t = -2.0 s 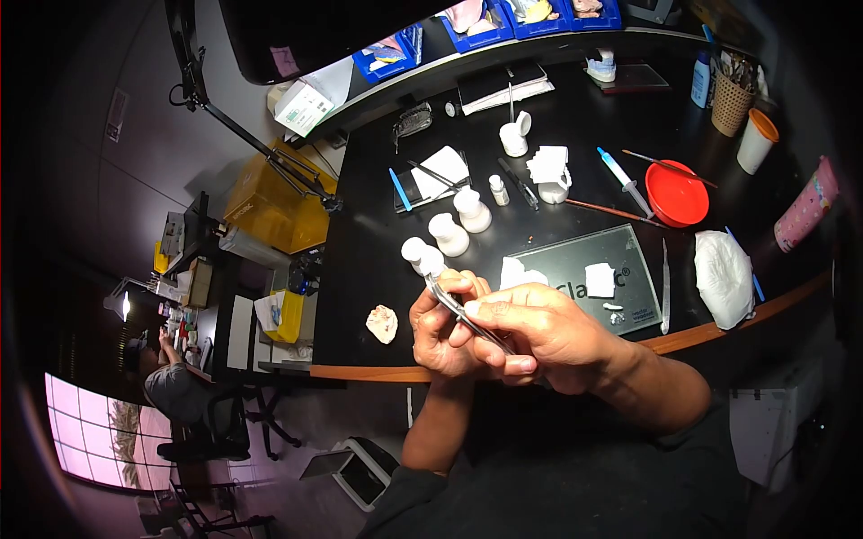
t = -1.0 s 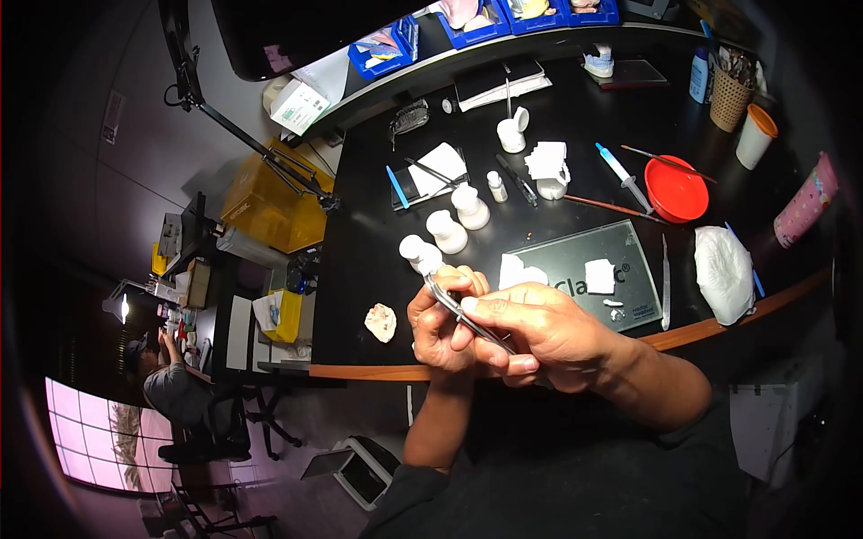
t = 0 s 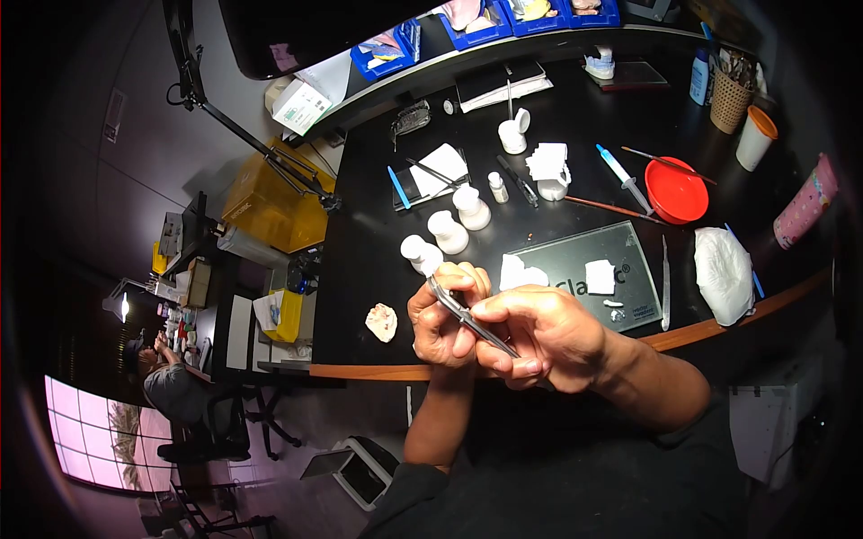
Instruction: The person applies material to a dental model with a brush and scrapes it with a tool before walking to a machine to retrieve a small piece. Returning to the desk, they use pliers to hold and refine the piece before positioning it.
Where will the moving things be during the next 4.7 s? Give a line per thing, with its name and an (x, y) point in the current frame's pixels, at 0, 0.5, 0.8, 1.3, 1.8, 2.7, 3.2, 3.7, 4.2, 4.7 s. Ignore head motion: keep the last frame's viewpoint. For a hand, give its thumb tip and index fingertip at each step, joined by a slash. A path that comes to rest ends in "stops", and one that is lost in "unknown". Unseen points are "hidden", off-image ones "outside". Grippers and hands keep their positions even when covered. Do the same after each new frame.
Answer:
metal pliers: (472, 322) (467, 319) (470, 320) (464, 323) (462, 322) (463, 323) (484, 300) (502, 286) (498, 288) (522, 308)
small white dental crown: (427, 271) (426, 269) (425, 264) (419, 268) (418, 269) (421, 268) (451, 257) (474, 233) (476, 239) (509, 258)
black brush with white bristles: hidden hidden hidden hidden hidden hidden (456, 284) (473, 281) (471, 280) (490, 296)
left hand: (439, 315)/(470, 280) (431, 312)/(467, 281) (463, 368)/(459, 275) (449, 340)/(463, 280) (438, 324)/(460, 279) (432, 309)/(461, 280) (449, 286)/(478, 258) (461, 285)/(489, 265) (456, 288)/(490, 263) (474, 300)/(508, 288)
right hand: (481, 297)/(466, 345) (474, 298)/(465, 344) (478, 298)/(471, 343) (465, 304)/(457, 347) (463, 300)/(458, 348) (465, 297)/(462, 346) (497, 278)/(482, 332) (515, 269)/(499, 319) (512, 275)/(510, 329) (535, 289)/(528, 355)

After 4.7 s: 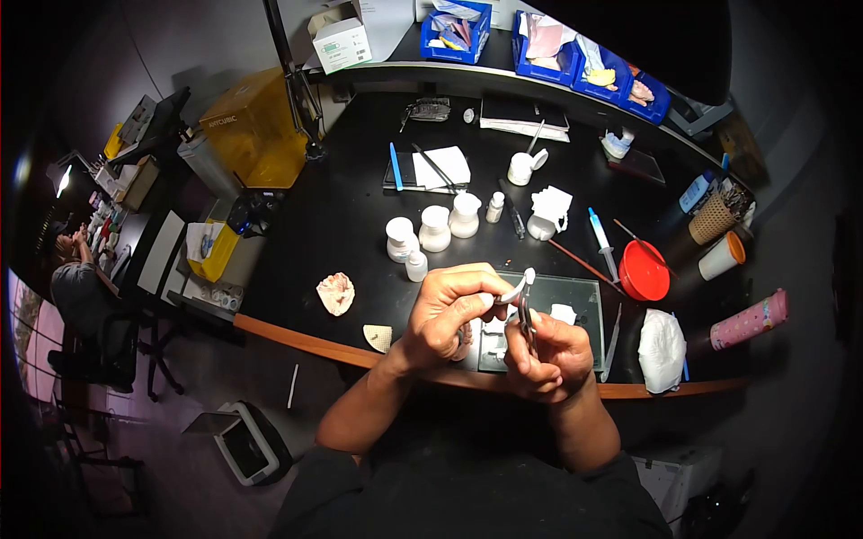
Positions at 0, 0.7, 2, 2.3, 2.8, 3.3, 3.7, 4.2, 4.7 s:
metal pliers: (526, 323) (550, 334) (561, 336) (562, 334) (565, 338) (566, 340) (566, 339) (567, 339) (559, 308)
small white dental crown: (530, 275) (559, 288) (573, 290) (573, 290) (578, 295) (578, 297) (580, 296) (581, 296) (558, 263)
black brush with white bristles: (496, 303) (518, 309) (535, 306) (534, 307) (540, 307) (539, 308) (538, 307) (539, 307) (431, 258)
left hand: (482, 302)/(513, 302) (496, 317)/(529, 311) (507, 316)/(553, 298) (508, 310)/(548, 301) (504, 316)/(546, 303) (507, 318)/(548, 302) (509, 315)/(551, 301) (508, 314)/(550, 302) (407, 276)/(450, 245)
right hand: (540, 310)/(523, 367) (562, 317)/(544, 374) (575, 314)/(551, 376) (571, 311)/(547, 370) (579, 318)/(553, 381) (578, 320)/(554, 382) unknown

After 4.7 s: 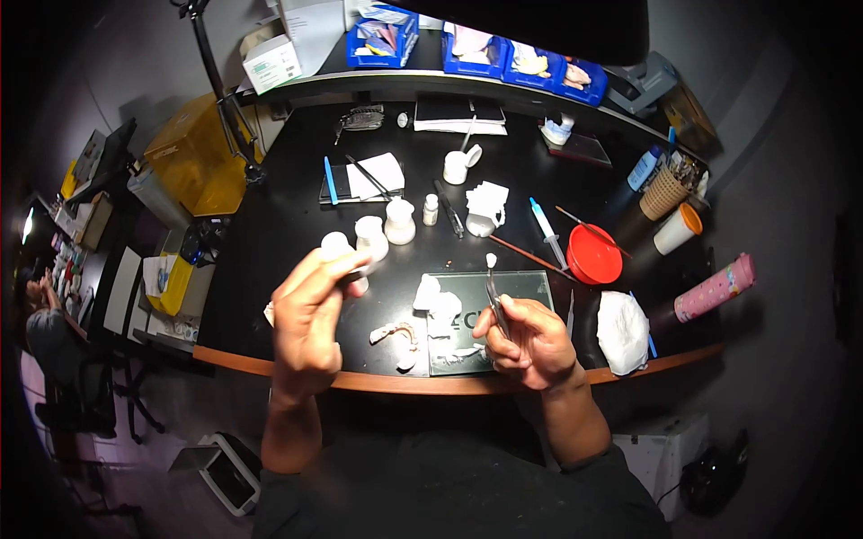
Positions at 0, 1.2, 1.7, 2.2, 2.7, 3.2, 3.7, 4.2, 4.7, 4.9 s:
metal pliers: (498, 306) (501, 288) (506, 298) (520, 317) (506, 312) (471, 311) (451, 324) (385, 233) (369, 227) (370, 227)
small white dental crown: (491, 260) (484, 253) (500, 265) (524, 274) (508, 267) (475, 274) (470, 265) (404, 207) (384, 205) (386, 205)
black brush with white bristles: (353, 272) (238, 256) (250, 271) (254, 275) (267, 271) stops
left hand: (332, 294)/(369, 257) (230, 267)/(242, 247) (248, 276)/(254, 256) (251, 281)/(252, 268) (262, 276)/(265, 256) (470, 308)/(474, 305) (456, 293)/(471, 310) (386, 232)/(386, 249) (372, 229)/(376, 246) (367, 229)/(372, 244)
right hand: (510, 293)/(477, 330) (503, 298)/(486, 303) (514, 308)/(483, 312) (526, 317)/(490, 328) (513, 319)/(490, 326) (474, 321)/(452, 326) (455, 361)/(442, 348) (562, 329)/(552, 324) (469, 508)/(459, 501) (453, 511)/(461, 512)

